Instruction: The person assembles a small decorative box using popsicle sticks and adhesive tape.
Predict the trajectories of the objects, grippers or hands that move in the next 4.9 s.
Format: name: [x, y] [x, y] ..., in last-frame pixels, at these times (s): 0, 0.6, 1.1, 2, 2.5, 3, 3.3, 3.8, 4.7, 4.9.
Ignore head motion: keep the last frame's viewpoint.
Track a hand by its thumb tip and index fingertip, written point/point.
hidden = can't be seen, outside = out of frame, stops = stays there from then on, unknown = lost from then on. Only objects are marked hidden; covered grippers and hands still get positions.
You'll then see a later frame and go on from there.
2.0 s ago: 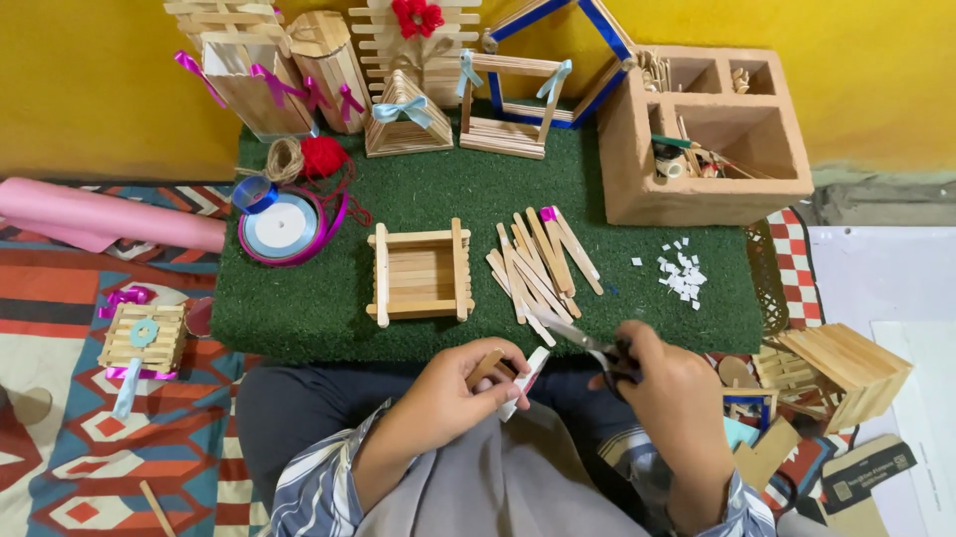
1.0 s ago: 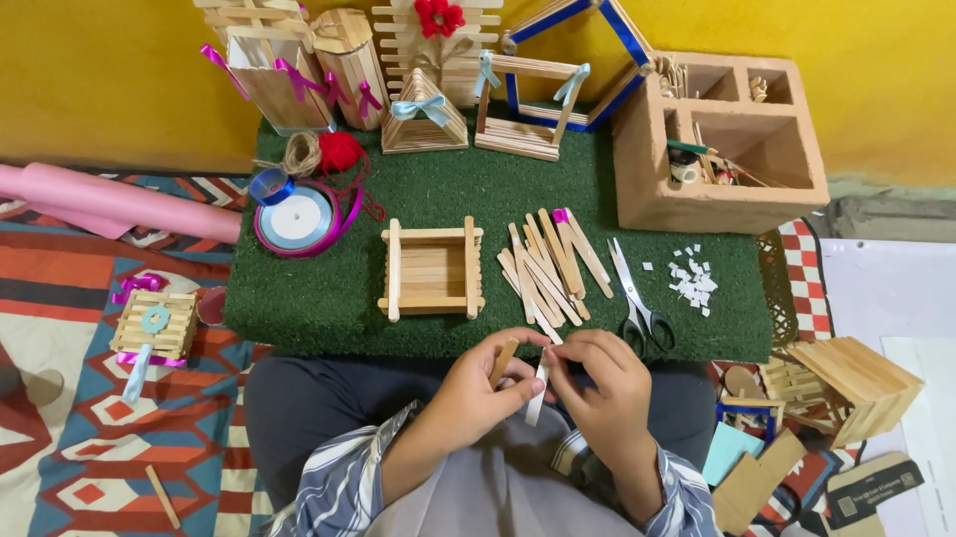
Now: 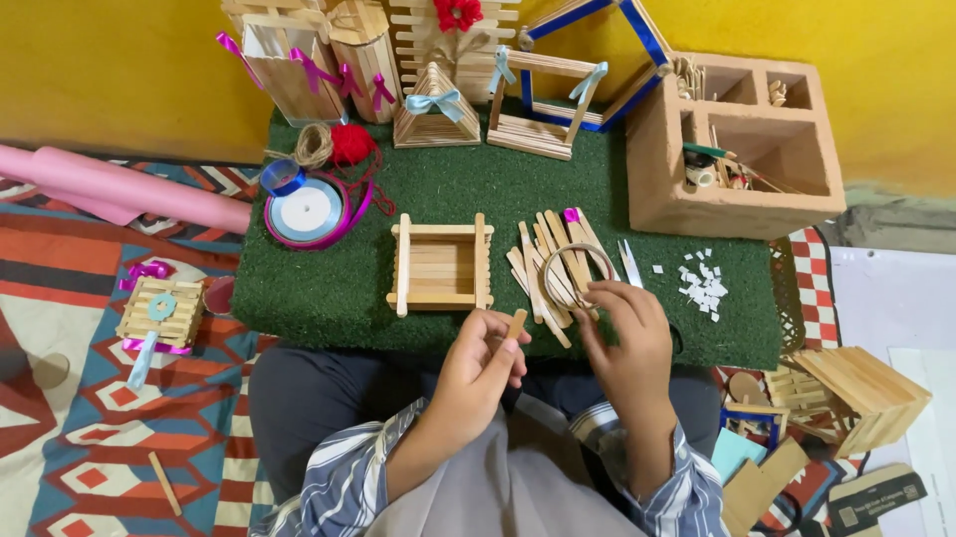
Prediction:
black-handled scissors: [633, 274] [633, 274] [633, 274] [633, 274] [633, 274] [633, 274] [633, 274] [633, 274] [633, 274] [644, 303]
roll of white adhesive tape: [580, 276] [579, 277] [579, 277] [579, 277] [579, 277] [579, 277] [577, 277] [548, 321] [545, 368] [541, 358]
wooden popsicle stick: [509, 337] [531, 346] [530, 351] [527, 386] [531, 388] [513, 375] [490, 333] [488, 328] [507, 345] [500, 339]
left hand: [514, 344]/[515, 331] [533, 358]/[528, 356] [535, 359]/[534, 356] [537, 369]/[540, 370] [543, 371]/[535, 370] [521, 353]/[527, 362] [498, 326]/[511, 328] [540, 352]/[507, 334] [544, 371]/[526, 362] [535, 367]/[513, 353]
right hand: [577, 316]/[586, 297] [543, 351]/[547, 348] [543, 349]/[547, 348] [549, 361]/[550, 327] [567, 348]/[536, 346] [541, 360]/[557, 298] [576, 307]/[577, 305] [560, 365]/[560, 349] [583, 361]/[577, 343] [648, 330]/[662, 319]

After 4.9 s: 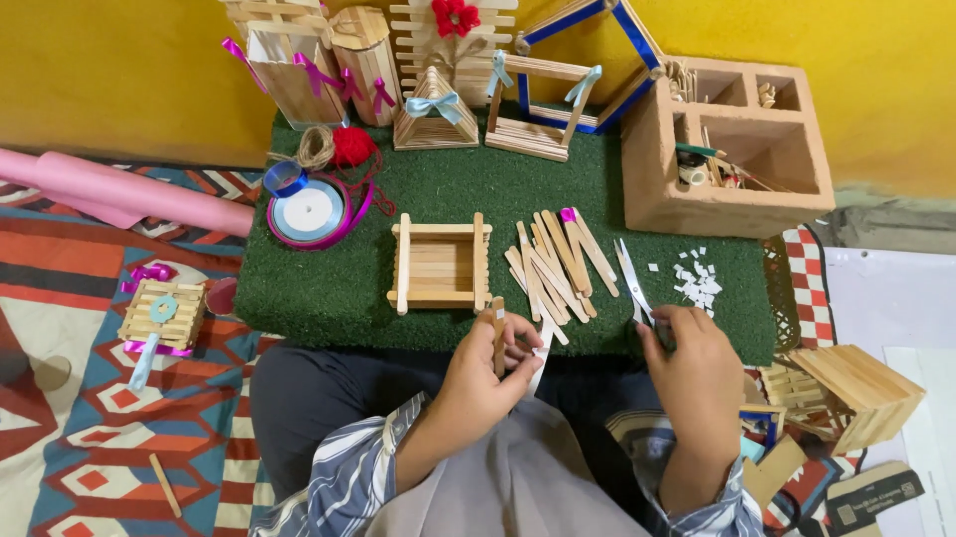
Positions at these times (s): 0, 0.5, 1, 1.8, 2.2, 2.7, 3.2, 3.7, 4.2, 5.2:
black-handled scissors: [638, 298] [649, 305] [597, 371] [593, 383] [593, 350] [596, 288] [594, 280] stops
roll of white adhesive tape: [539, 355] [535, 350] [532, 360] [531, 367] [540, 371] [530, 371] [537, 387] [531, 326] [568, 283] [567, 279]
wooden popsicle stick: [499, 337] [496, 328] [502, 341] [516, 348] [509, 355] [479, 321] [509, 340] [475, 331] [479, 315] [527, 404]
left hand: [533, 365]/[511, 350] [530, 362]/[510, 337] [534, 368]/[512, 351] [537, 379]/[533, 361] [539, 390]/[510, 377] [522, 359]/[491, 333] [543, 384]/[527, 349] [523, 351]/[489, 337] [482, 316]/[498, 305] [442, 397]/[558, 376]
right hand: [644, 329]/[658, 318] [658, 353]/[665, 316] [602, 428]/[602, 373] [622, 421]/[600, 381] [622, 393]/[611, 345] [599, 338]/[610, 305] [552, 364]/[559, 357] [535, 380]/[556, 347] [578, 322]/[580, 297] [581, 362]/[597, 325]

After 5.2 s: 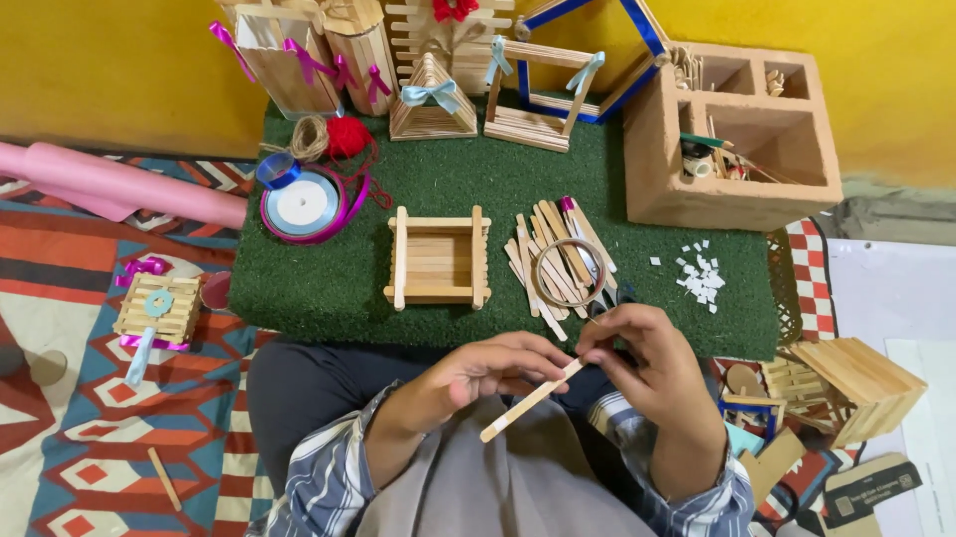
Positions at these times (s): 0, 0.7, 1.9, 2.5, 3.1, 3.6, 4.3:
wooden popsicle stick: [530, 400] [534, 376] [539, 350] [537, 359] [536, 381] [536, 376] [533, 385]
left hand: [445, 394]/[563, 372] [541, 360]/[538, 328] [538, 350]/[533, 334] [535, 347]/[534, 336] [549, 365]/[556, 363] [546, 358]/[554, 358] [547, 365]/[553, 346]
right hand: [585, 357]/[603, 320] [555, 342]/[554, 338] [552, 336]/[546, 332] [546, 344]/[545, 346] [535, 381]/[549, 335] [552, 365]/[558, 349] [564, 342]/[551, 337]

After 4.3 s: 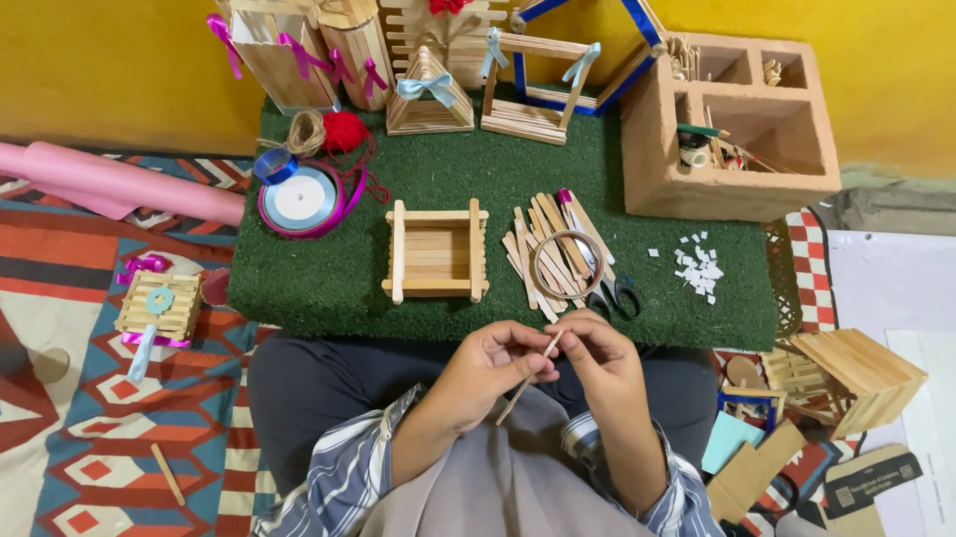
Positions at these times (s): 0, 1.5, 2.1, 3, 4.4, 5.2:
wooden popsicle stick: [529, 379] [544, 365] [541, 377] [549, 379] [551, 363] [536, 343]
left hand: [543, 359]/[549, 340] [531, 393]/[538, 393] [528, 403]/[533, 403] [530, 397]/[540, 390] [526, 387]/[538, 380] [538, 358]/[532, 348]
right hand: [560, 336]/[547, 331] [551, 395]/[555, 392] [543, 401]/[547, 403] [551, 402]/[551, 396] [550, 391]/[555, 387] [547, 386]/[563, 385]

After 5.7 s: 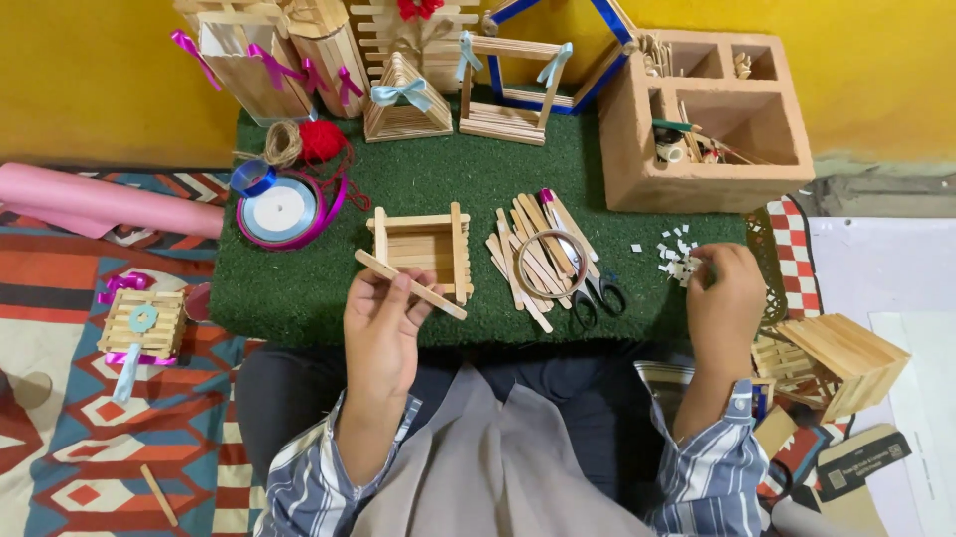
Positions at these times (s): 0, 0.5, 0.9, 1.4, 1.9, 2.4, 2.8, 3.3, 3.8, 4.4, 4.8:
wooden popsicle stick: [411, 285] [441, 300] [477, 322] [479, 306] [486, 307] [488, 312] [485, 309] [489, 308] [487, 309] [499, 318] [497, 316]
left hand: [400, 274]/[392, 274] [436, 292]/[424, 291] [498, 342]/[491, 309] [492, 333]/[479, 317] [500, 327]/[492, 320] [498, 329]/[493, 322] [499, 325]/[492, 320] [502, 327]/[495, 321] stops
right hand: [705, 270]/[697, 260] [491, 338]/[489, 325] [517, 345]/[515, 340] [507, 350]/[511, 343] [508, 341]/[507, 345] [502, 329]/[503, 337] [510, 336]/[507, 343] [513, 330]/[507, 349] [506, 346]/[508, 354] [494, 348]/[507, 352] [508, 346]/[511, 348]

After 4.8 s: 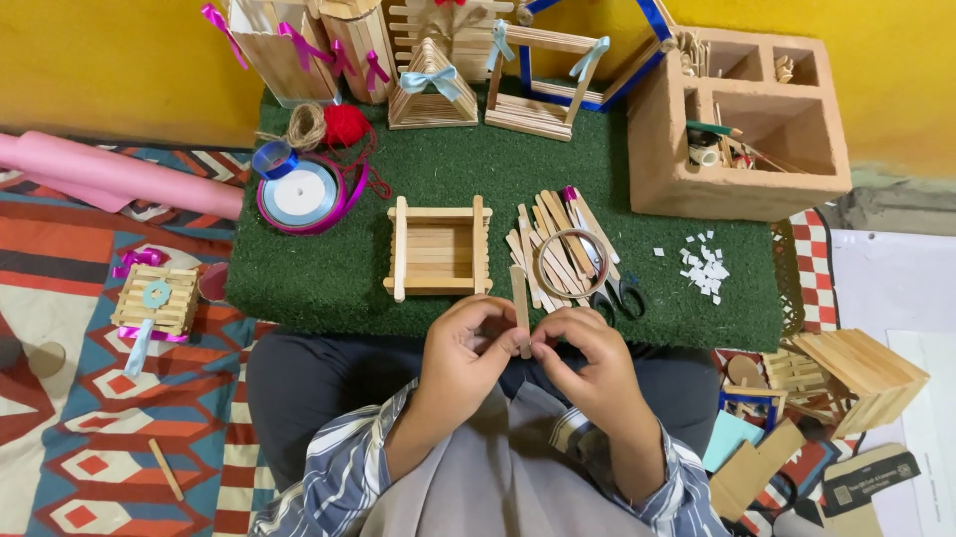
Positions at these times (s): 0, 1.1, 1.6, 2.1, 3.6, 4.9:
wooden popsicle stick: [521, 310] [514, 309] [496, 286] [523, 341] [432, 277] [436, 275]
left hand: [528, 326]/[521, 322] [525, 327]/[526, 320] [497, 322]/[503, 302] [502, 348]/[512, 326] [399, 283]/[402, 262] [397, 283]/[401, 269]
right hand: [531, 341]/[534, 344] [541, 339]/[540, 348] [710, 300]/[713, 292] [712, 285]/[719, 277] [476, 280]/[468, 272] [488, 267]/[473, 262]

